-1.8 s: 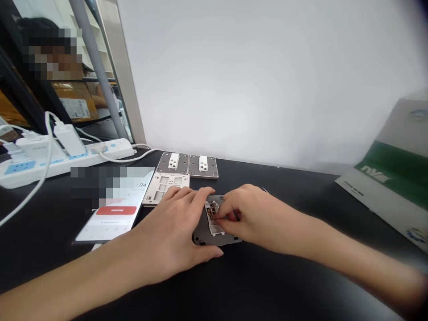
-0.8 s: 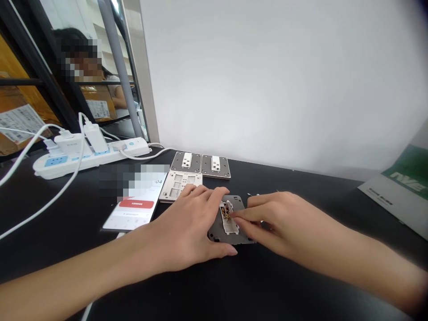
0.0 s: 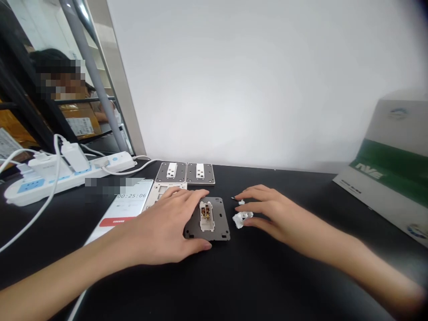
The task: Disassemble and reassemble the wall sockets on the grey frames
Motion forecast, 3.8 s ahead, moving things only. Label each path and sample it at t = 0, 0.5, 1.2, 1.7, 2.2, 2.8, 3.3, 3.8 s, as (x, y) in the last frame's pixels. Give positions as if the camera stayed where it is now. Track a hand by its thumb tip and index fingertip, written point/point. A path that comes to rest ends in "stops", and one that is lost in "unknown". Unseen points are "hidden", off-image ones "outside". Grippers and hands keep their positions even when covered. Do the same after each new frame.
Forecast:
grey frame with white socket housing: (207, 218) (202, 201) stops
white plastic socket cover: (242, 218) (235, 205) (199, 201) (207, 210) (204, 213) (205, 217) (210, 221) (206, 215)
small white socket shutter: (241, 202) (242, 202) (243, 202) (213, 207) (206, 212) (210, 216) (212, 221) (208, 214)
brass socket contact: (206, 214) hidden hidden (204, 199) stops
left hand: (211, 243)/(208, 192) (232, 206)/(232, 187) (193, 190)/(199, 205) (203, 203)/(208, 207) (204, 204)/(212, 207) (210, 215)/(210, 210) (213, 223)/(213, 222) (212, 213)/(211, 212)
right hand: (245, 220)/(236, 213) (238, 201)/(234, 202) (252, 203)/(253, 208) (231, 215)/(223, 210) (227, 226)/(211, 221) (230, 230)/(220, 237) (215, 225)/(206, 220) (224, 223)/(209, 215)

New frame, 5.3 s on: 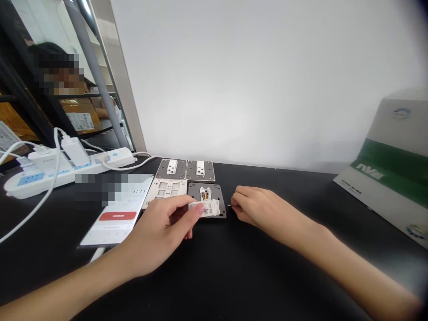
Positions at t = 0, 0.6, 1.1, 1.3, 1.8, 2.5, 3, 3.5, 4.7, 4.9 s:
grey frame with white socket housing: (207, 198) (207, 198) (207, 198) (207, 198) (207, 198) (207, 202) (213, 213) (212, 221) (211, 231) (212, 232)
white plastic socket cover: (206, 209) (212, 221) (209, 227) (210, 223) (210, 211) (245, 186) (234, 201) (236, 206) (224, 221) (223, 222)
small white socket shutter: (207, 209) (213, 220) (210, 225) (211, 221) (210, 209) (245, 183) (234, 200) (235, 205) hidden hidden
brass socket contact: (205, 196) (205, 196) (205, 196) (205, 196) (205, 197) (205, 199) (205, 209) (205, 220) (204, 229) (205, 230)
left hand: (207, 206)/(192, 232) (214, 212)/(209, 241) (210, 211)/(208, 242) (210, 210)/(213, 238) (204, 199)/(211, 230) (212, 220)/(216, 177) (231, 244)/(217, 188) (215, 249)/(206, 192) (220, 262)/(200, 197) (222, 262)/(200, 205)
right hand: (240, 205)/(239, 214) (217, 209)/(221, 215) (224, 223)/(220, 227) (225, 223)/(212, 215) (208, 219)/(204, 193) (250, 181)/(237, 176) (237, 197)/(226, 187) (236, 206)/(227, 193) (225, 229)/(218, 216) (225, 230)/(216, 217)

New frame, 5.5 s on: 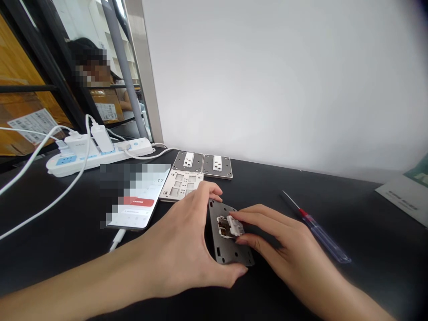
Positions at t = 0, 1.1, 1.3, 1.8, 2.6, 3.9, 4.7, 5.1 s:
grey frame with white socket housing: (229, 232) (233, 237) (234, 237) (235, 237) (236, 236) (232, 225) (236, 222) (233, 221)
left hand: (246, 267)/(220, 199) (241, 279)/(224, 207) (242, 278)/(226, 207) (241, 260)/(235, 207) (227, 238)/(239, 211) (236, 257)/(241, 190) (233, 212)/(221, 219) (230, 210)/(221, 215)
right hand: (245, 232)/(231, 222) (246, 236)/(225, 234) (251, 244)/(224, 235) (245, 236)/(229, 234) (247, 237)/(238, 239) (241, 225)/(249, 187) (249, 215)/(229, 204) (244, 210)/(228, 203)

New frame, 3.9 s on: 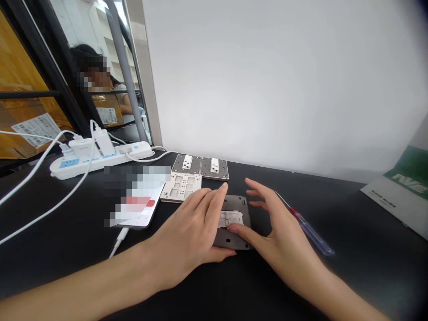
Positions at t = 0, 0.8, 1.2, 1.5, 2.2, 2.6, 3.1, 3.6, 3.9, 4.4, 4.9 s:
grey frame with white socket housing: (227, 222) (231, 219) (228, 218) (228, 218) (228, 217) (228, 219) (234, 223) (249, 210) (271, 188) (269, 193) (239, 225)
white plastic socket cover: (229, 218) (232, 218) (229, 216) (229, 217) (229, 216) (229, 216) (234, 221) (246, 203) (266, 185) (264, 189) hidden
beige socket faceplate: (182, 187) (182, 187) (182, 187) (182, 187) (182, 187) (182, 187) (182, 187) (182, 187) (184, 187) (228, 224) (222, 223)
left hand: (232, 252)/(235, 190) (228, 210)/(217, 217) (225, 208)/(217, 214) (225, 206)/(215, 212) (226, 208)/(218, 212) (227, 205)/(219, 210) (234, 210)/(223, 218) (230, 191)/(227, 217) (196, 204)/(191, 202) (226, 252)/(226, 190) (220, 247)/(225, 177)
right hand: (235, 222)/(243, 188) (242, 212)/(225, 203) (237, 208)/(224, 203) (239, 219)/(226, 201) (242, 208)/(231, 205) (236, 219)/(229, 203) (240, 217)/(235, 210) (249, 213)/(241, 200) (274, 193)/(267, 177) (272, 191)/(260, 177) (252, 222)/(228, 208)

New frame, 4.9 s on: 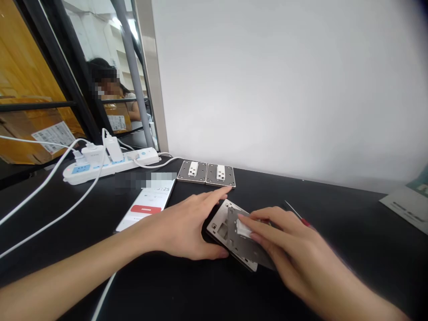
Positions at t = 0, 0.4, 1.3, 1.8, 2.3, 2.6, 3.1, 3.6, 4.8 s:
grey frame with white socket housing: (249, 237) (244, 232) (236, 243) (237, 245) (238, 244) (236, 243) (245, 242) (246, 235) (234, 226)
beige socket faceplate: (231, 234) (231, 237) (235, 247) (237, 247) (238, 247) (237, 245) (244, 245) (245, 237) (234, 227)
left hand: (229, 261)/(233, 185) (236, 267)/(232, 191) (233, 290)/(223, 195) (234, 289)/(227, 209) (235, 282)/(227, 209) (234, 280)/(227, 210) (228, 267)/(240, 214) (230, 223)/(223, 181) (223, 207)/(231, 213)
right hand: (263, 234)/(236, 218) (262, 233)/(232, 221) (256, 240)/(222, 232) (240, 237)/(233, 225) (265, 211)/(258, 212) (253, 222)/(246, 221) (264, 219)/(249, 205) (264, 214)/(249, 202) (252, 246)/(230, 215)

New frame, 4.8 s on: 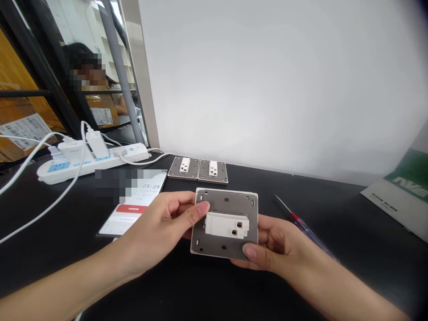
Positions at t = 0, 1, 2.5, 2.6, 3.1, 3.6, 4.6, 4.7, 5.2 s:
grey frame with white socket housing: (225, 224) (227, 221) (258, 248) (260, 247) (254, 235) (245, 179) (241, 174) stops
beige socket faceplate: (225, 225) (227, 222) (256, 249) (257, 248) (252, 236) (245, 182) (241, 177) stops
screwdriver with red and clear blue handle: (306, 228) (306, 228) (306, 228) (306, 228) (306, 228) (306, 228) (305, 221) (305, 223) (200, 214)
left hand: (214, 205)/(223, 210) (216, 203)/(222, 210) (251, 216)/(250, 224) (257, 221)/(249, 230) (203, 216)/(213, 204) (203, 240)/(221, 238) (211, 255)/(227, 246) (210, 255)/(225, 246) (213, 255)/(214, 251)
right hand: (244, 244)/(222, 213) (245, 228)/(226, 204) (263, 293)/(239, 211) (260, 291)/(237, 212) (254, 270)/(237, 206) (245, 193)/(237, 159) (302, 226)/(295, 222) (299, 229)/(290, 225) (216, 227)/(199, 217)

